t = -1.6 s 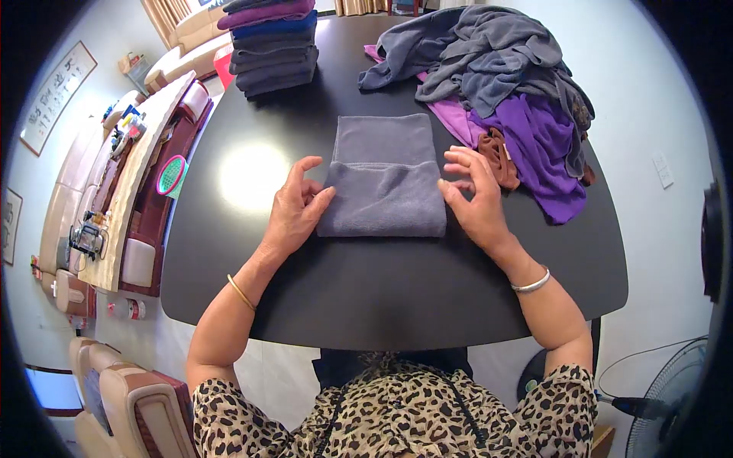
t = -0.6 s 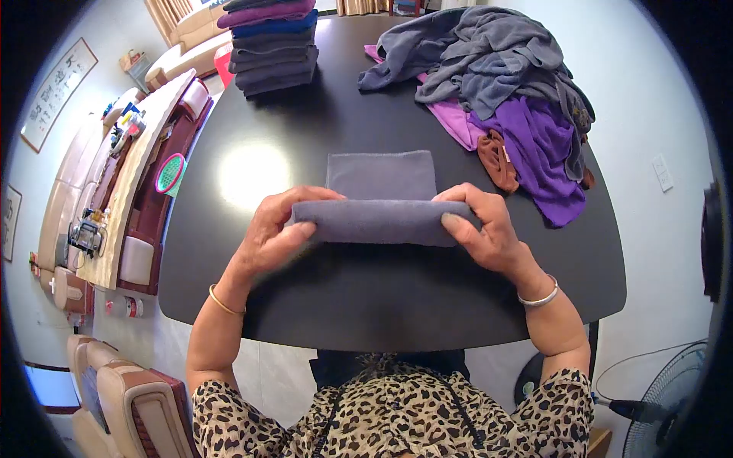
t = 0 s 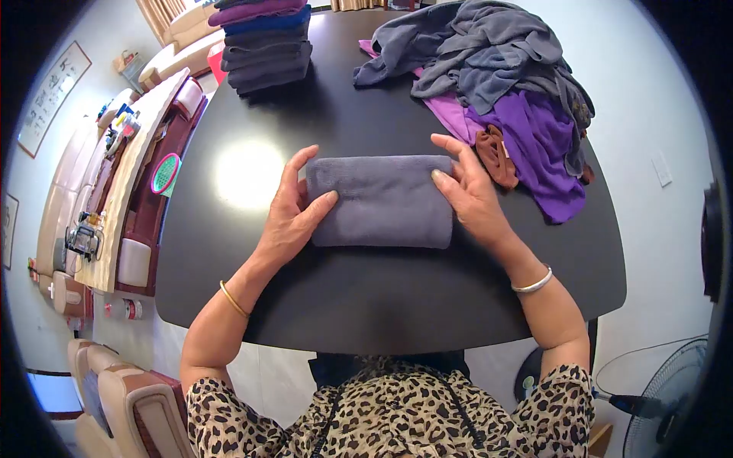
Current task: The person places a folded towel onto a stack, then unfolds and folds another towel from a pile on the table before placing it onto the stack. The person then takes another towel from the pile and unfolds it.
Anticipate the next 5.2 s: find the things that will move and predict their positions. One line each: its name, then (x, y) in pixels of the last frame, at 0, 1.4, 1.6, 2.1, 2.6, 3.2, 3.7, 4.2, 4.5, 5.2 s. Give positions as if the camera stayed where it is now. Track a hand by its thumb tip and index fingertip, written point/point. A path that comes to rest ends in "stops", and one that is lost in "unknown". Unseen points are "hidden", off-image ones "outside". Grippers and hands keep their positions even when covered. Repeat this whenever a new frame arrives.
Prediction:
small folded gray towel: (380, 203) (390, 205) (388, 197) (267, 105) (271, 97) (260, 103) stops
gray towel: (457, 53) (457, 53) (457, 53) (457, 53) (457, 53) (457, 53) (497, 39) (423, 93) (419, 133) (420, 133)
left hand: (336, 197)/(316, 150) (390, 259)/(409, 203) (385, 241)/(411, 199) (253, 130)/(274, 104) (254, 124)/(275, 99) (464, 110)/(459, 78) (516, 32)/(513, 27) (412, 97)/(412, 86) (402, 217)/(399, 196) (378, 207)/(381, 158)
right hand: (433, 178)/(432, 140) (429, 204)/(428, 158) (439, 203)/(437, 163) (429, 201)/(424, 173) (423, 203)/(421, 179) (410, 215)/(409, 205) (406, 217)/(407, 206) (424, 190)/(423, 176) (424, 208)/(426, 203) (432, 220)/(428, 186)

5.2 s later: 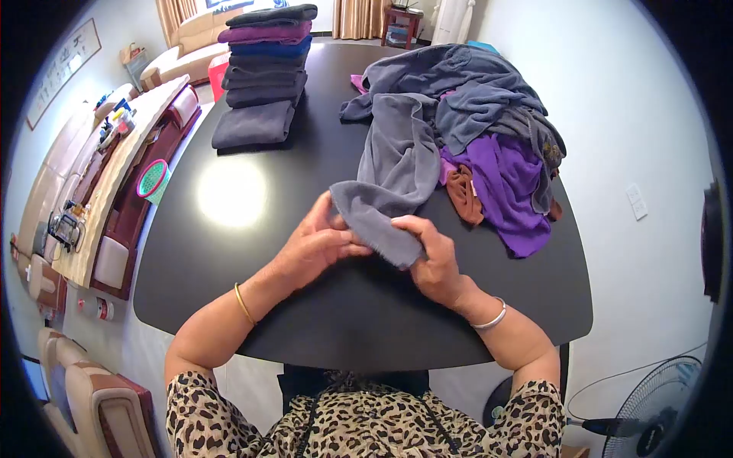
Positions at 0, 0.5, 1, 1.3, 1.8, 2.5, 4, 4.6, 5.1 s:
gray towel: (396, 169) (393, 183) (363, 226) (347, 237) (346, 240) (320, 245) (312, 248) (312, 250) (323, 255)
left hand: (351, 234)/(357, 191) (352, 254)/(361, 236) (302, 195)/(303, 181) (268, 162)/(272, 168) (277, 172)/(288, 171) (316, 227)/(325, 200) (275, 194)/(283, 172) (303, 203)/(288, 182) (320, 196)/(319, 191)
right hand: (398, 249)/(396, 218) (395, 275)/(390, 272) (392, 386)/(375, 364) (388, 377)/(367, 361) (407, 249)/(390, 251) (378, 310)/(365, 315) (377, 303)/(367, 305) (376, 298)/(368, 303) (385, 262)/(376, 259)

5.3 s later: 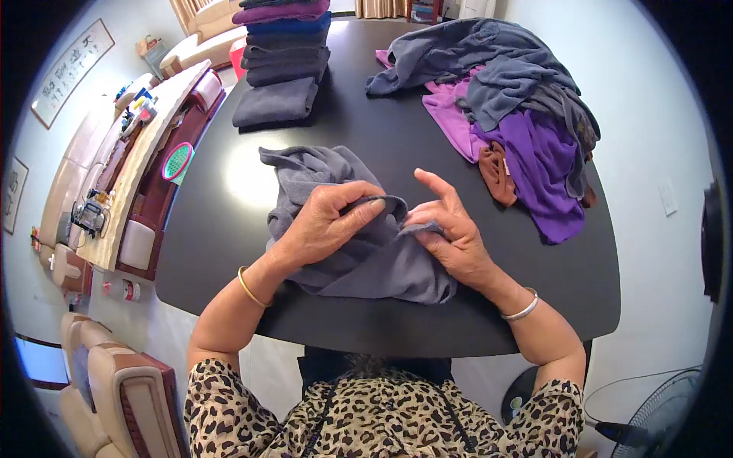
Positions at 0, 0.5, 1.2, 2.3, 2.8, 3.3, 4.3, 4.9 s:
gray towel: (361, 250) (362, 262) (366, 263) (413, 197) (418, 195) (413, 175) (352, 116) (379, 134)
left hand: (381, 206)/(380, 201) (388, 218)/(392, 211) (390, 219)/(390, 215) (340, 195)/(345, 181) (339, 233)/(335, 200) (299, 132)/(300, 129) (129, 22)/(153, 4) (126, 77)/(153, 48)
right hand: (417, 238)/(408, 227) (409, 244)/(399, 234) (409, 242)/(399, 234) (498, 161)/(492, 145) (513, 156)/(505, 143) (522, 152)/(516, 139) (566, 33)/(560, 25) (586, 71)/(583, 57)

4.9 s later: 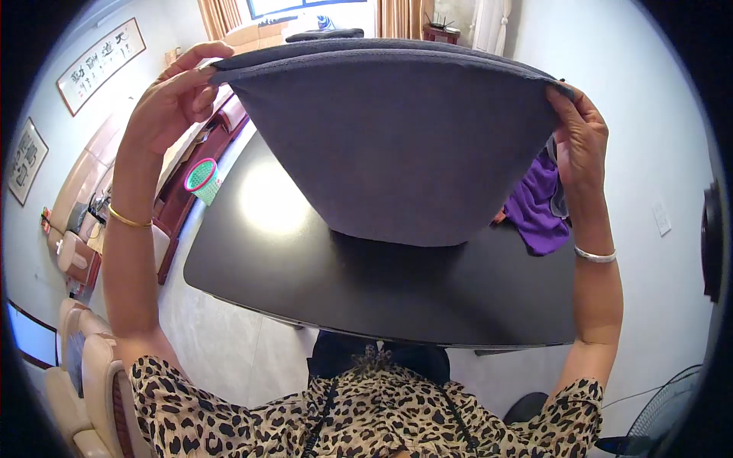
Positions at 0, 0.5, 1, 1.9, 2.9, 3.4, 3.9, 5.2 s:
gray towel: (392, 142) (388, 160) (409, 163) (335, 158) (310, 191) (332, 209) (339, 219) (343, 192)
left hand: (203, 71)/(227, 55) (264, 81)/(266, 69) (277, 117)/(271, 108) (253, 48)/(258, 45) (213, 93)/(220, 89) (278, 129)/(281, 131) (298, 158)/(301, 162) (257, 139)/(263, 140)
right hand: (552, 90)/(552, 79) (540, 102)/(538, 82) (512, 101)/(507, 85) (428, 231)/(425, 210) (426, 238)/(420, 225) (424, 209)/(426, 212) (424, 212)/(422, 202) (449, 169)/(453, 169)

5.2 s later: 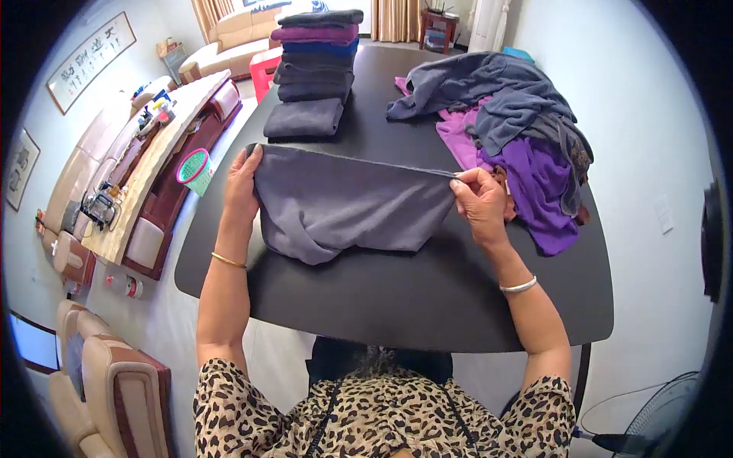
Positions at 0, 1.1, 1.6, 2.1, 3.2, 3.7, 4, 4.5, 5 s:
gray towel: (346, 203) (364, 188) (374, 161) (367, 253) (370, 218) (364, 219) (361, 225) (365, 260) (366, 255)
left hand: (257, 146)/(263, 147) (240, 93)/(249, 91) (232, 170)/(236, 158) (264, 294)/(265, 292) (284, 185)/(283, 184) (387, 238)/(382, 201) (345, 279)/(335, 226) (348, 259)/(342, 224) (330, 207)/(324, 182)
right hand: (451, 181)/(455, 182) (512, 111)/(505, 105) (533, 170)/(530, 158) (484, 300)/(486, 292) (457, 174)/(458, 172) (402, 234)/(399, 207) (422, 275)/(427, 220) (423, 303)/(420, 269) unknown

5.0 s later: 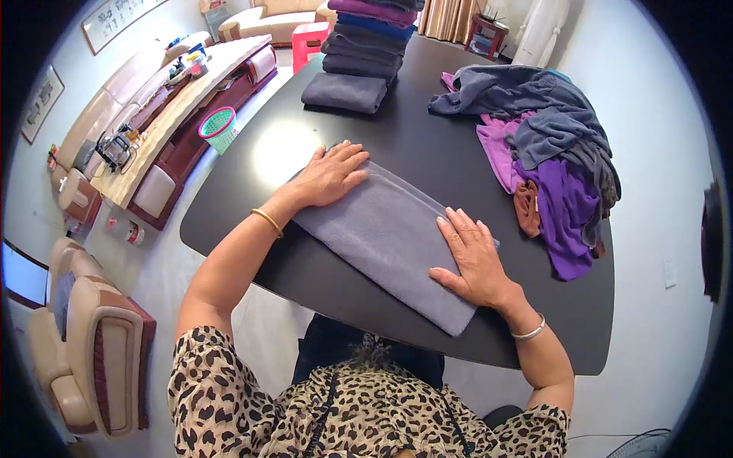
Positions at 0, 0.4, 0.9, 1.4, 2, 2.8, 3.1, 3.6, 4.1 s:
gray towel: (389, 238) (387, 234) (384, 237) (381, 232) (376, 228) (376, 230) (386, 233) (388, 211) (384, 226)
left hand: (362, 179)/(359, 153) (343, 163)/(349, 152) (351, 166)/(344, 160) (341, 152)/(336, 151) (343, 148)/(337, 143) (353, 146)/(351, 134) (372, 172)/(376, 149) (398, 239)/(415, 192) (378, 352)/(383, 312)

